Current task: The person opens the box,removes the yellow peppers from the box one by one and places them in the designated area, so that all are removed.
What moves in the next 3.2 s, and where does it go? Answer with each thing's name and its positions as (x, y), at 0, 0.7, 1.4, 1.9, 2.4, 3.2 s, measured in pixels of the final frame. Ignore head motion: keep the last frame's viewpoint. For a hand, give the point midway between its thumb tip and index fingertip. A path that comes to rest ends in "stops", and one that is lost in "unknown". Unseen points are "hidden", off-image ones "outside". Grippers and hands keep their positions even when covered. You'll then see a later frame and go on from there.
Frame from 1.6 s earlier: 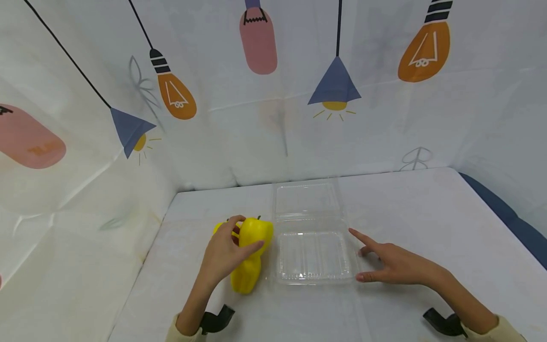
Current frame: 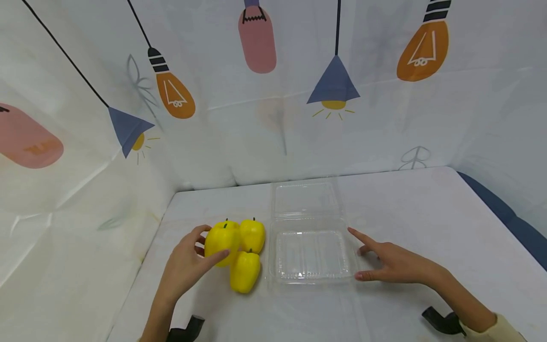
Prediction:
yellow bell pepper: (221, 246) (211, 258) (209, 268) (211, 272) (214, 274) (216, 274)
left hand: (219, 243) (210, 257) (204, 268) (207, 272) (210, 274) (213, 274)

